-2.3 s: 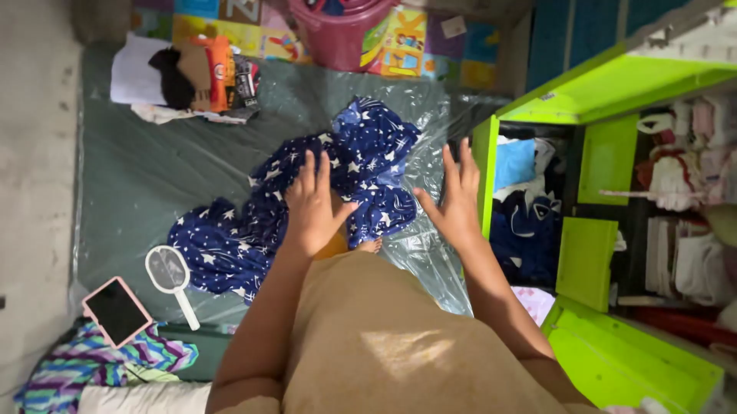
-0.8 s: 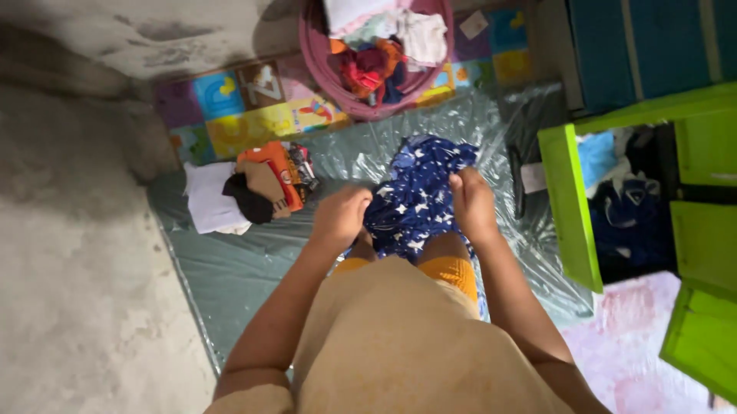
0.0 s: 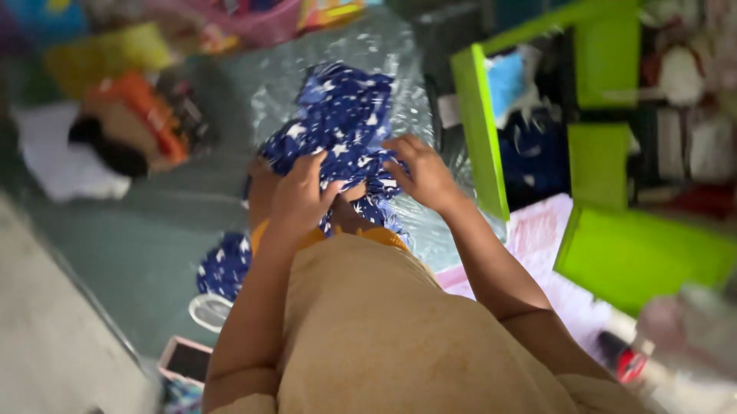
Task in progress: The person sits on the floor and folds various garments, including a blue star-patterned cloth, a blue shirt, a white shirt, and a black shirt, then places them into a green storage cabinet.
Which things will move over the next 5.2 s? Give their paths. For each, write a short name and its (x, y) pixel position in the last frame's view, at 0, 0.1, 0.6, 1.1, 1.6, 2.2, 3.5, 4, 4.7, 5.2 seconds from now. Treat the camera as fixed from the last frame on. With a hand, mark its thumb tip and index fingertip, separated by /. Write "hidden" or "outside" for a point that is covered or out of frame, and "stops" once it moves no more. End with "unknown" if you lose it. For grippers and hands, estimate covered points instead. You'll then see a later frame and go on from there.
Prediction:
stack of folded clothes (black, tan, orange): (136, 127) (136, 127) (136, 127) (136, 127) (136, 127) (136, 127) (329, 111) (332, 131) (333, 141) (386, 168)
left hand: (340, 181)/(324, 151) (338, 191)/(321, 162) (330, 201)/(312, 172) (306, 194)/(295, 182) (313, 161)/(294, 151) (279, 147)/(276, 137) (323, 150)/(295, 132) (304, 169)/(272, 144) (299, 172)/(277, 150) (358, 218)/(331, 182)
right hand: (387, 167)/(385, 148) (380, 172)/(376, 155) (368, 176)/(364, 160) (329, 173)/(327, 163) (335, 171)/(335, 166) (352, 158)/(353, 157) (369, 166)/(371, 168) (358, 175)/(360, 171) (348, 183)/(348, 177) (383, 217)/(382, 206)

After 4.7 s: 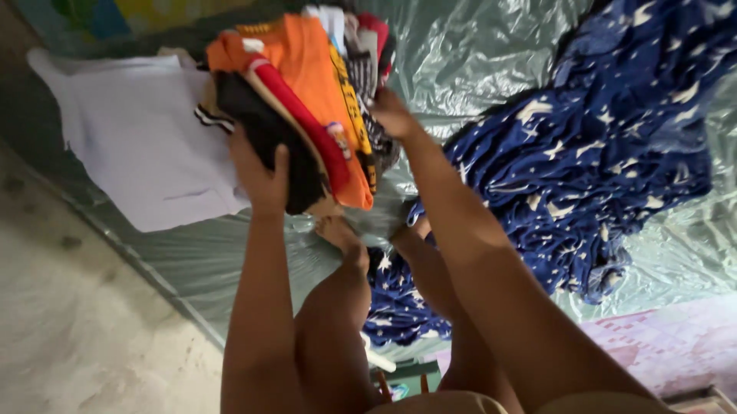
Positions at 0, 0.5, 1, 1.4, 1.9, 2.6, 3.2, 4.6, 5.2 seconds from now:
stack of folded clothes (black, tan, orange): (302, 113) (398, 220) hidden hidden hidden outside (736, 58) outside outside
left hand: (284, 144)/(239, 120) (388, 222)/(328, 181) outside/(617, 403) outside outside outside (727, 110)/outside outside outside
right hand: (366, 109)/(364, 96) (428, 161)/(424, 137) (582, 282)/(559, 229) (696, 291)/(652, 245) outside (656, 131)/(642, 106) (530, 112)/(506, 105) outside outside

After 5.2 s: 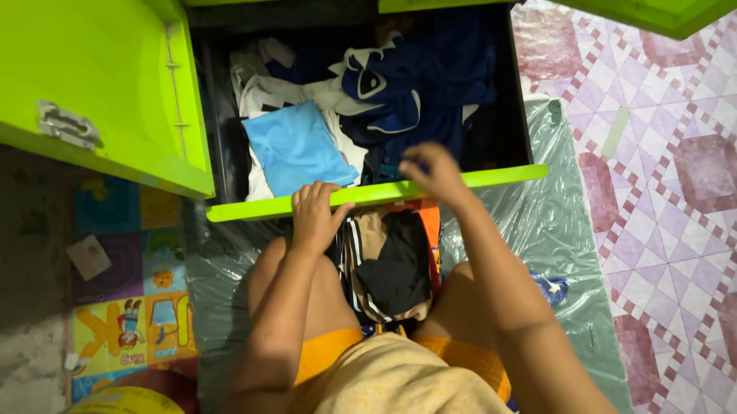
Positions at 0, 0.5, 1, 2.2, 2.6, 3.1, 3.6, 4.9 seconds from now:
black drawer with green front: (378, 193) (374, 191) (385, 232) stops
blue shark-hood garment: (412, 94) (409, 88) (342, 140) (388, 151) (412, 112) (397, 190) (394, 196) (397, 208)
left hand: (352, 203)/(338, 188) (352, 199)/(337, 184) (328, 187)/(320, 146) (304, 101)/(302, 56) (386, 224)/(384, 183) (366, 216)/(363, 215) (340, 145)/(330, 147) (359, 215)/(348, 220)
right hand: (402, 168)/(407, 156) (441, 89)/(441, 79) (384, 196)/(381, 181) (459, 139)/(458, 122) (527, 154)/(514, 144) (414, 208)/(424, 201) (421, 147)/(427, 134) (436, 200)/(447, 201)

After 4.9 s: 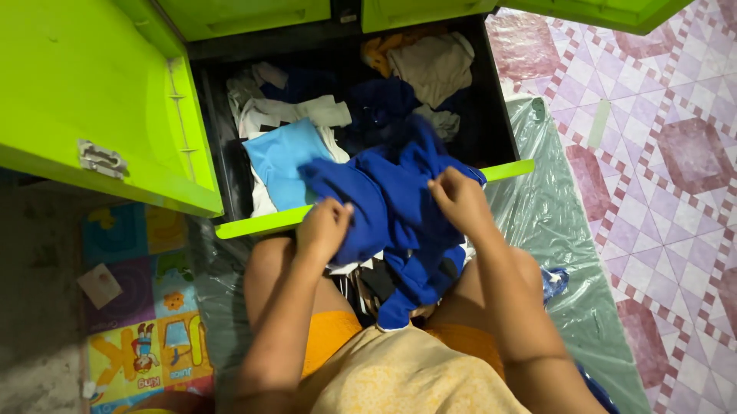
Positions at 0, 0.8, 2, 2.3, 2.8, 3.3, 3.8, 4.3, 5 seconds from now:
blue shark-hood garment: (394, 207) (390, 213) (481, 233) (502, 230) (531, 208) (395, 171) (477, 117) (547, 115) (562, 153)
left hand: (357, 212)/(348, 219) (335, 169)/(338, 161) (450, 228)/(448, 215) (449, 196)/(450, 188) (416, 175)/(415, 125) (391, 117)/(401, 111) (377, 102)/(378, 103) (409, 187)/(405, 182) (419, 196)/(417, 176)
right hand: (428, 191)/(439, 192) (437, 183)/(421, 165) (688, 283)/(666, 254) (711, 306)/(684, 261) (706, 221)/(712, 211) (438, 173)/(429, 147) (556, 51)/(553, 24) (702, 33)/(714, 16) (726, 86)/outside

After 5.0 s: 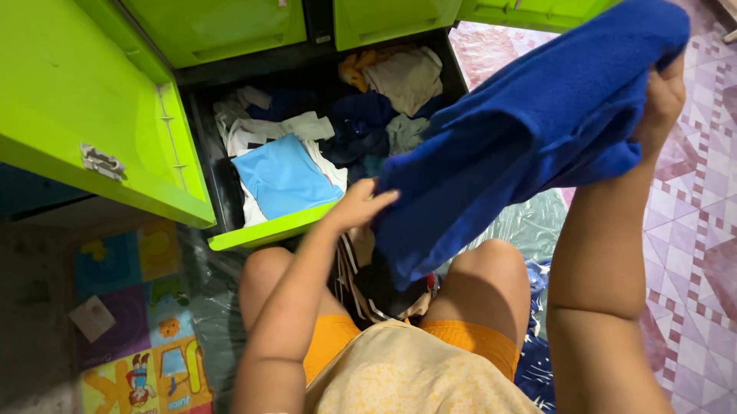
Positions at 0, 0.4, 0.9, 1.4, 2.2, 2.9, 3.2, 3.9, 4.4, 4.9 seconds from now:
blue shark-hood garment: (518, 138) (474, 148) (495, 139) (490, 141) (524, 158) (530, 155) (452, 58) (392, 191) (394, 191) (388, 195)
left hand: (396, 195)/(394, 178) (319, 179)/(344, 164) (312, 170)/(292, 148) (331, 175)/(327, 179) (403, 204)/(406, 200) (394, 196)/(397, 190) (288, 68)/(285, 59) (283, 219)/(286, 200) (362, 165)/(382, 169) (261, 224)/(236, 226)
right hand: (643, 59)/(650, 21) (647, 55)/(652, 21) (622, 65)/(626, 37) (610, 74)/(619, 39) (625, 119)/(637, 74) (641, 80)/(647, 49) outside (405, 225)/(412, 196) (413, 234)/(396, 209) (480, 166)/(499, 161)

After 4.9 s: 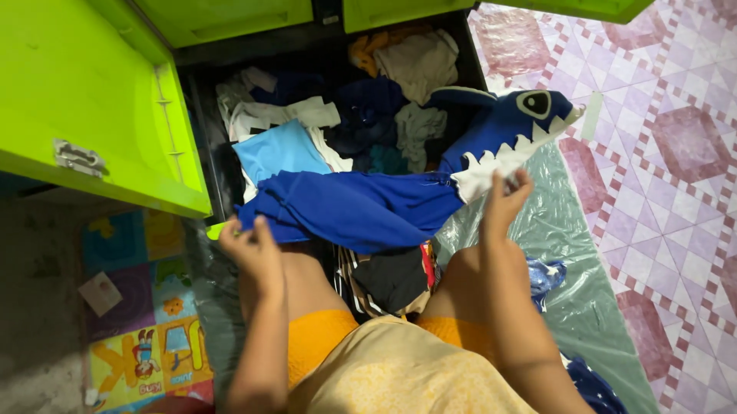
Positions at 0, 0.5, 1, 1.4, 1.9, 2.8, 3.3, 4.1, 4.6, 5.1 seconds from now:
blue shark-hood garment: (397, 198) (388, 221) (321, 242) (330, 211) (354, 196) (418, 132) (412, 80) (389, 73) stops
dark navy garment: (366, 113) (366, 113) (366, 113) (366, 113) (366, 113) (366, 113) (366, 113) (366, 113) (358, 127) (342, 162)
left hand: (264, 221)/(238, 220) (321, 239)/(325, 229) (310, 254)/(293, 238) (355, 233)/(321, 204) (340, 207)/(324, 175) (323, 209)/(311, 205) (324, 207)/(307, 206) (318, 203)/(306, 205) (316, 201)/(304, 203) (321, 196)/(311, 195)
right hand: (498, 173)/(518, 168) (508, 166)/(516, 157) (348, 282)/(341, 254) (355, 285)/(351, 248) (388, 258)/(389, 237) (454, 134)/(453, 116) (427, 81)/(442, 76) (375, 166)/(377, 149) (397, 115)/(391, 115) (365, 177)/(371, 179)

